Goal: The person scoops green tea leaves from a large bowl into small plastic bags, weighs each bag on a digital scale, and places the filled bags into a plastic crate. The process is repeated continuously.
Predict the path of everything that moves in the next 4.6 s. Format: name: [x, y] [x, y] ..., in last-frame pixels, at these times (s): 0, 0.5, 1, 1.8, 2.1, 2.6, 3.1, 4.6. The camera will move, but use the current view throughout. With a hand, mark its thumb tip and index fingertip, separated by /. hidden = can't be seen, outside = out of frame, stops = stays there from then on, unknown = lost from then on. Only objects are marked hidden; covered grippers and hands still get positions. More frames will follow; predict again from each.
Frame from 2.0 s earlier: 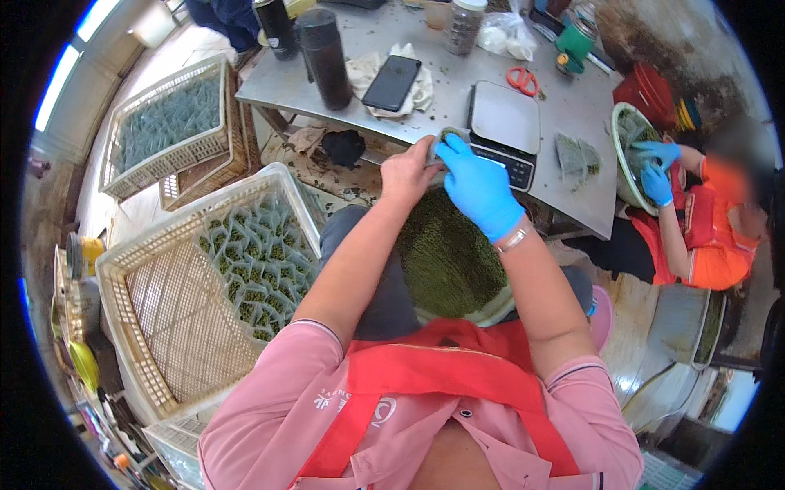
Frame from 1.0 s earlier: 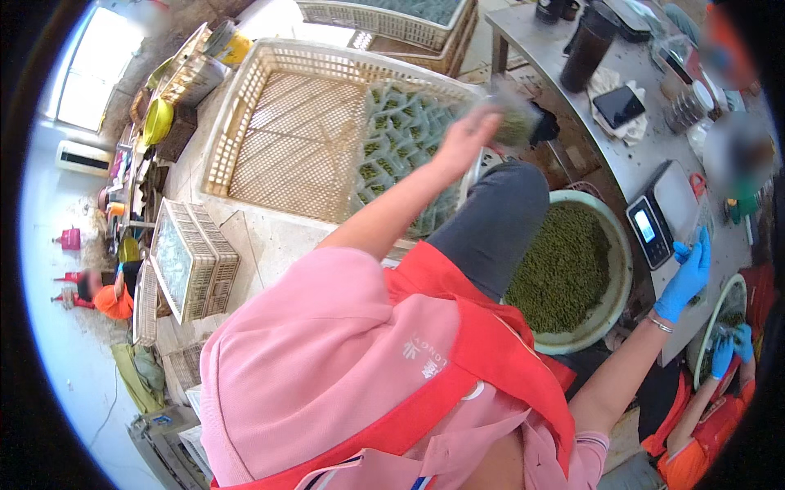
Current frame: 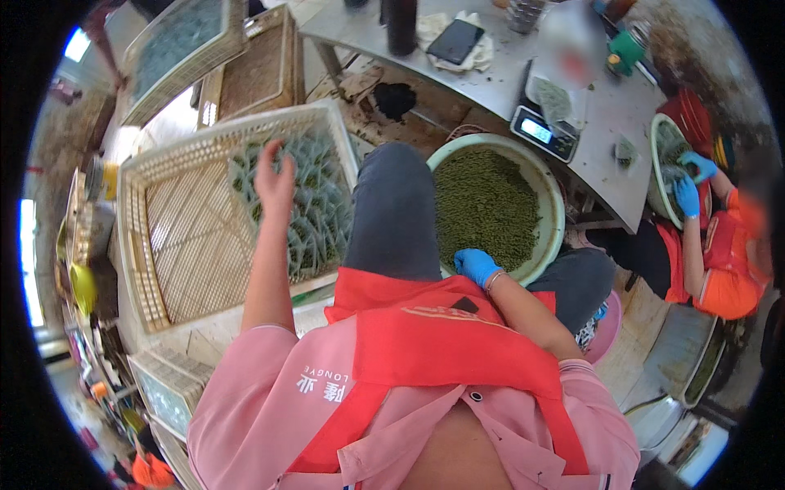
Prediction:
left hand: [288, 157]/[279, 142] [486, 202]/[488, 195] [484, 198]/[485, 190] [498, 211]/[499, 203] [498, 212]/[495, 211] [495, 207]/[494, 207] [491, 210]/[489, 210] [485, 186]/[487, 181]
right hand: [461, 266]/[460, 265] [566, 157]/[575, 149] [543, 145]/[556, 124] [516, 199]/[514, 192] [517, 202]/[515, 196] [545, 179]/[544, 170] [558, 142]/[559, 124] [518, 190]/[516, 180]

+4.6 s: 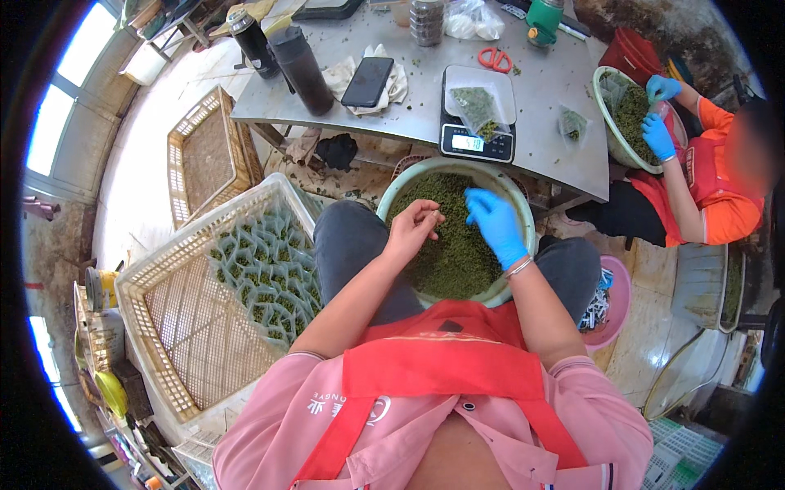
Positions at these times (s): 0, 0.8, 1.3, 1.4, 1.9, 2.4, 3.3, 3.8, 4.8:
small clear bag of greens: [476, 109] [476, 109] [476, 109] [476, 109] [476, 109] [435, 108] [418, 136] [405, 132] [215, 329]
small clear bag of greens: hidden hidden hidden hidden hidden hidden [562, 93] [559, 90] [470, 102]
left hand: [435, 213]/[437, 207] [438, 215]/[440, 210] [447, 223]/[450, 213] [459, 226]/[464, 212] [441, 215]/[443, 197] [421, 141]/[407, 117] [411, 163]/[406, 128] [412, 144]/[389, 128] [214, 326]/[211, 327]
right hand: [471, 204]/[467, 195] [477, 235]/[475, 232] [496, 193]/[485, 187] [479, 204]/[468, 202] [487, 166]/[488, 146] [454, 134]/[453, 128] [427, 161]/[414, 147] [551, 100]/[556, 86] [449, 252]/[444, 241]

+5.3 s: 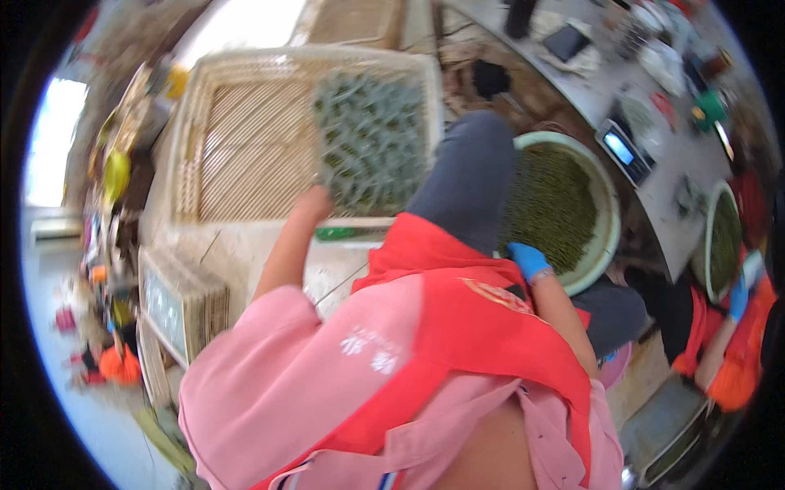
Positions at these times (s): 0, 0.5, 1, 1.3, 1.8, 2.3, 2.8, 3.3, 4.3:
left hand: [328, 204]/[323, 204] [493, 128]/[496, 115] [545, 157]/[552, 148] [554, 170]/[560, 162] [567, 182]/[576, 167] [558, 212]/[559, 204] [568, 198]/[576, 185] [557, 193]/[564, 182] [563, 130]/[563, 120]
right hand: [510, 254]/[509, 254] [577, 229]/[574, 225] [624, 158]/[628, 146] [628, 168]/[633, 165] [618, 182]/[617, 182] [622, 174]/[640, 171] [615, 177]/[615, 175] [631, 175]/[633, 165] [624, 157]/[631, 140]

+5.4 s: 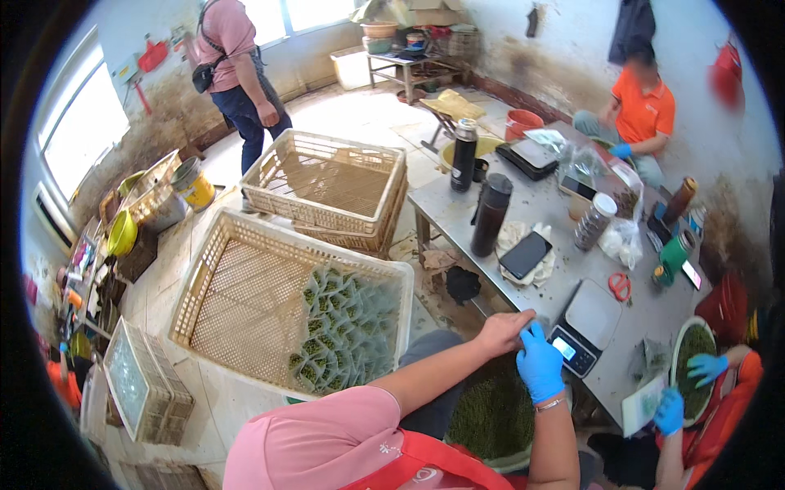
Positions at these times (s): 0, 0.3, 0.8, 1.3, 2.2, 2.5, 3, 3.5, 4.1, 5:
small clear bag of greens: [536, 325] [531, 317] [528, 312] [352, 293] [305, 327] hidden hidden hidden hidden hidden
small clear bag of greens: [658, 351] [658, 351] [654, 342] [584, 311] [585, 319] stops
green sprig: hidden hidden hidden hidden hidden hidden [581, 347] [536, 391] [523, 395] [516, 387]
left hand: [524, 335]/[533, 312] [513, 325]/[519, 303] [520, 320]/[514, 300] [348, 300]/[347, 292] [310, 338]/[302, 319] [432, 343]/[440, 328] [514, 382]/[521, 375] [531, 392]/[546, 371] [516, 395]/[516, 392] [502, 386]/[501, 384]
right hand: [524, 350]/[523, 329] [531, 344]/[529, 326] [662, 342]/[663, 333] [593, 352]/[599, 334] [467, 435]/[469, 434] [559, 368]/[571, 352] [579, 356]/[579, 351] [544, 387]/[545, 386] [535, 399]/[532, 393] [565, 367]/[576, 347]

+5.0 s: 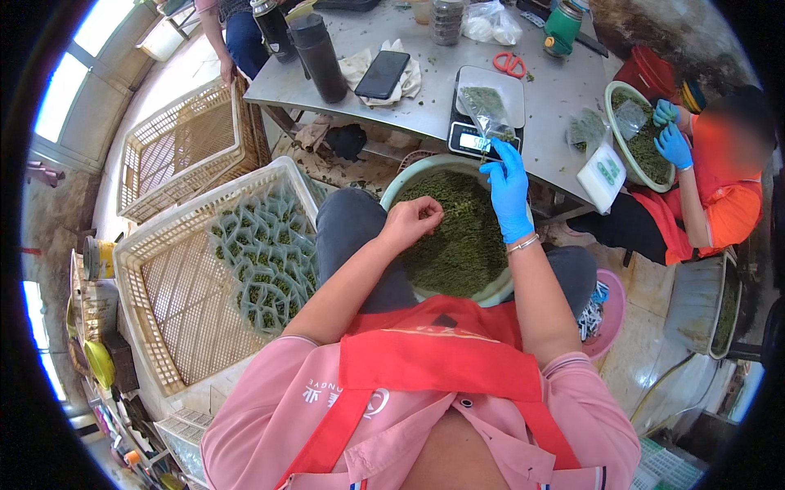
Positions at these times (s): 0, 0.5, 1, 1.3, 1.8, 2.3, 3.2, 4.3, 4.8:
small clear bag of greens: [485, 108] [485, 108] [485, 108] [485, 108] [485, 108] [483, 100] [428, 128] [252, 193] [239, 269]
small clear bag of greens: [579, 136] [579, 136] [579, 136] [579, 136] [579, 136] [579, 136] [579, 136] [493, 102] [494, 104]
left hand: [440, 217]/[438, 215] [444, 226]/[443, 223] [446, 231]/[444, 228] [475, 260]/[474, 257] [452, 247]/[454, 233] [426, 157]/[420, 147] [418, 155]/[413, 125] [252, 198]/[247, 192] [251, 276]/[234, 272]
right hand: [494, 167]/[495, 142] [499, 182]/[497, 164] [463, 225]/[459, 223] [489, 211]/[485, 207] [501, 189]/[498, 174] [487, 129]/[485, 111] [429, 149]/[421, 134] [503, 122]/[499, 107] [446, 270]/[445, 262]

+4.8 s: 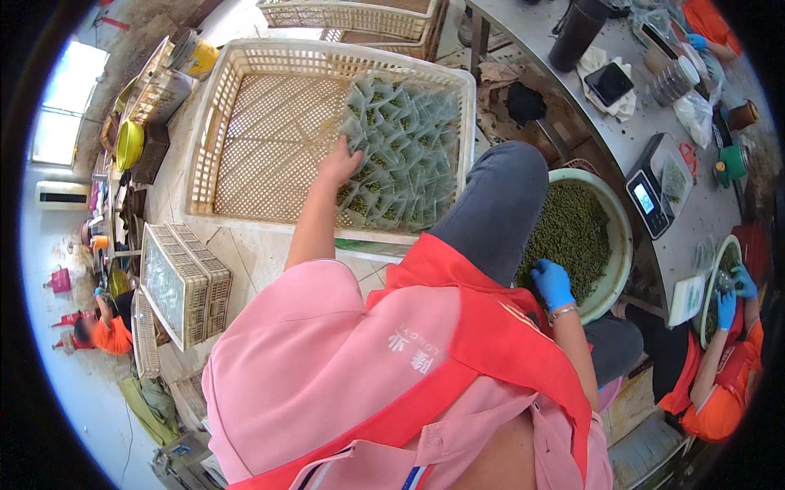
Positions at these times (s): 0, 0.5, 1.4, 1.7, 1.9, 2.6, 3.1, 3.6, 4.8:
small clear bag of greens: [672, 181] [672, 181] [672, 181] [675, 180] [655, 162] [626, 169] [611, 155] [528, 103] hidden
small clear bag of greens: [704, 255] [704, 255] [704, 255] [704, 255] [704, 255] [704, 255] [703, 259] [670, 178] [677, 183]
left hand: [360, 151]/[342, 136] [529, 165]/[539, 152] [597, 164]/[596, 155] [602, 172]/[602, 161] [610, 163]/[616, 136] [597, 177]/[615, 154] [608, 168]/[597, 135] [509, 103]/[505, 92] [507, 174]/[509, 160]
right hand: [534, 272]/[536, 264] [531, 274]/[530, 274] [645, 235]/[650, 223] [655, 193]/[663, 183] [638, 182]/[639, 178] [611, 185]/[613, 167] [704, 260]/[706, 252] [677, 208]/[683, 191] [565, 267]/[564, 264]

